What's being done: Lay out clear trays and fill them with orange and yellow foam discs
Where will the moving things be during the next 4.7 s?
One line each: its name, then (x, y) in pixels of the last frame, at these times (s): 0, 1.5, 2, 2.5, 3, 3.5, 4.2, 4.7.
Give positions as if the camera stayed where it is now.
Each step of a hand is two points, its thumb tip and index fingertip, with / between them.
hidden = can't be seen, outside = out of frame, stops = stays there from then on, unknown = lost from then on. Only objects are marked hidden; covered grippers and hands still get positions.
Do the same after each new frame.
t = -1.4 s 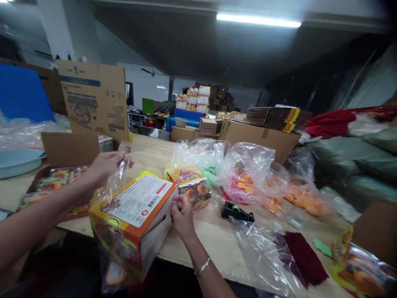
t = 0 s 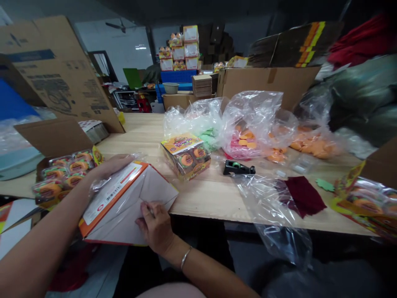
yellow and orange burger toy display box: (129, 205) (128, 196) (137, 181) (133, 199) (134, 202) (134, 201) (139, 202) (140, 201)
clear plastic wrapping bag: (121, 186) (113, 162) (127, 166) (128, 190) (131, 195) (132, 194) (137, 196) (138, 195)
left hand: (137, 158)/(134, 163) (111, 115)/(110, 123) unknown

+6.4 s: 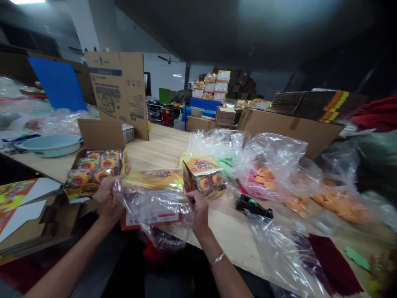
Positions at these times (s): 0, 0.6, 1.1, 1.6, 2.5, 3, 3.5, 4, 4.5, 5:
yellow and orange burger toy display box: (153, 197) (156, 199) (155, 179) (156, 181) (161, 186) (160, 190) (163, 190) (159, 189) (153, 184) (145, 189)
clear plastic wrapping bag: (154, 211) (156, 177) (160, 157) (159, 156) (154, 165) (154, 170) (161, 166) (159, 175) (150, 175) (140, 186)
left hand: (126, 183)/(127, 179) (126, 137)/(129, 138) (127, 122)/(130, 125) (134, 126)/(138, 131) (153, 120)/(151, 129) (144, 113)/(147, 119) (154, 113)/(157, 119) (130, 145)/(130, 153) (117, 172)/(115, 180) (117, 181)/(117, 191)
right hand: (187, 196)/(184, 201) (200, 152)/(201, 159) (197, 137)/(198, 144) (201, 129)/(203, 140) (151, 117)/(154, 122) unknown

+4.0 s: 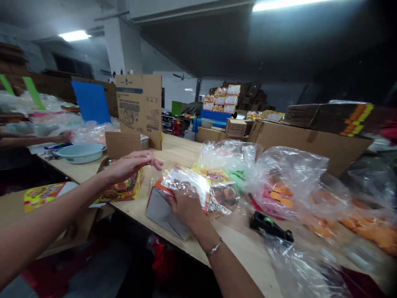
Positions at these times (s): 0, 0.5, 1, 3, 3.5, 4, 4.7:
yellow and orange burger toy display box: (176, 200) (170, 195) (163, 200) (185, 231) (170, 214) (170, 205) (171, 209)
clear plastic wrapping bag: (176, 186) (167, 186) (159, 196) (173, 240) (169, 219) (182, 212) (175, 211)
wrapped toy burger: hidden hidden hidden (141, 265) (129, 231) (137, 209) (134, 212)
left hand: (153, 158)/(153, 165) (141, 183)/(139, 190) (140, 190)/(140, 200) outside (128, 223)/(132, 218) (136, 202)/(140, 199) (126, 209)/(135, 204)
right hand: (167, 197)/(168, 185) (171, 194)/(176, 185) (176, 182)/(175, 188) unknown

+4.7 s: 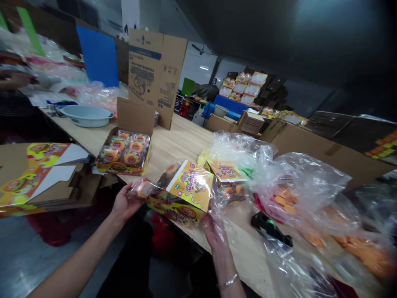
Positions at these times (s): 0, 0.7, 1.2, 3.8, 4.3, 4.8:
clear plastic wrapping bag: (185, 197) (188, 198) (183, 195) (183, 187) (178, 202) (177, 200)
wrapped toy burger: (142, 189) (145, 192) (145, 211) (177, 206) (151, 231) (142, 222)
left hand: (135, 185)/(144, 181) (139, 191)/(146, 185) (137, 211)/(146, 202) (185, 221)/(177, 188) (159, 246)/(148, 204) (144, 231)/(139, 210)
right hand: (209, 208)/(211, 202) (215, 200)/(211, 198) (211, 189)/(210, 184) (219, 189)/(217, 195) (212, 191)/(207, 191) (213, 191)/(208, 197)

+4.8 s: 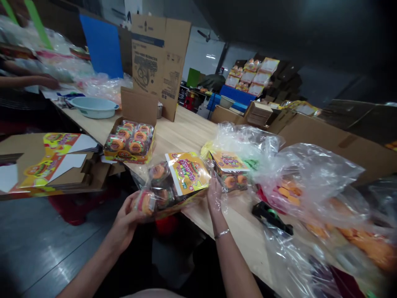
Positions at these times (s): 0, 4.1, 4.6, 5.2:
yellow and orange burger toy display box: (178, 182) (182, 175) (182, 177) (187, 178)
wrapped toy burger: (145, 203) (163, 186) (173, 189) (183, 191)
left hand: (146, 210)/(142, 192) (146, 187)/(142, 172) (162, 171)/(160, 167) (179, 194)/(164, 168)
right hand: (213, 178)/(208, 184) (217, 189)/(214, 187) (176, 192)/(180, 180) (195, 194)/(192, 193)

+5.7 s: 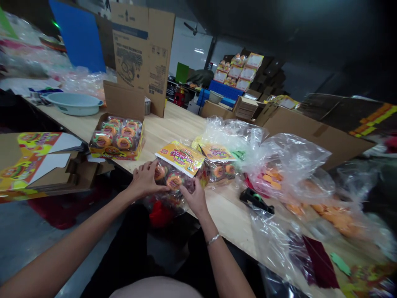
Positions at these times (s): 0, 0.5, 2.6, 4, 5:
clear plastic wrapping bag: (176, 175) (176, 175) (172, 173) (169, 188) (181, 183)
left hand: (169, 187)/(157, 161) (166, 189)/(159, 162) (175, 184)/(172, 176) (141, 174)/(156, 162) (162, 198)/(163, 196)

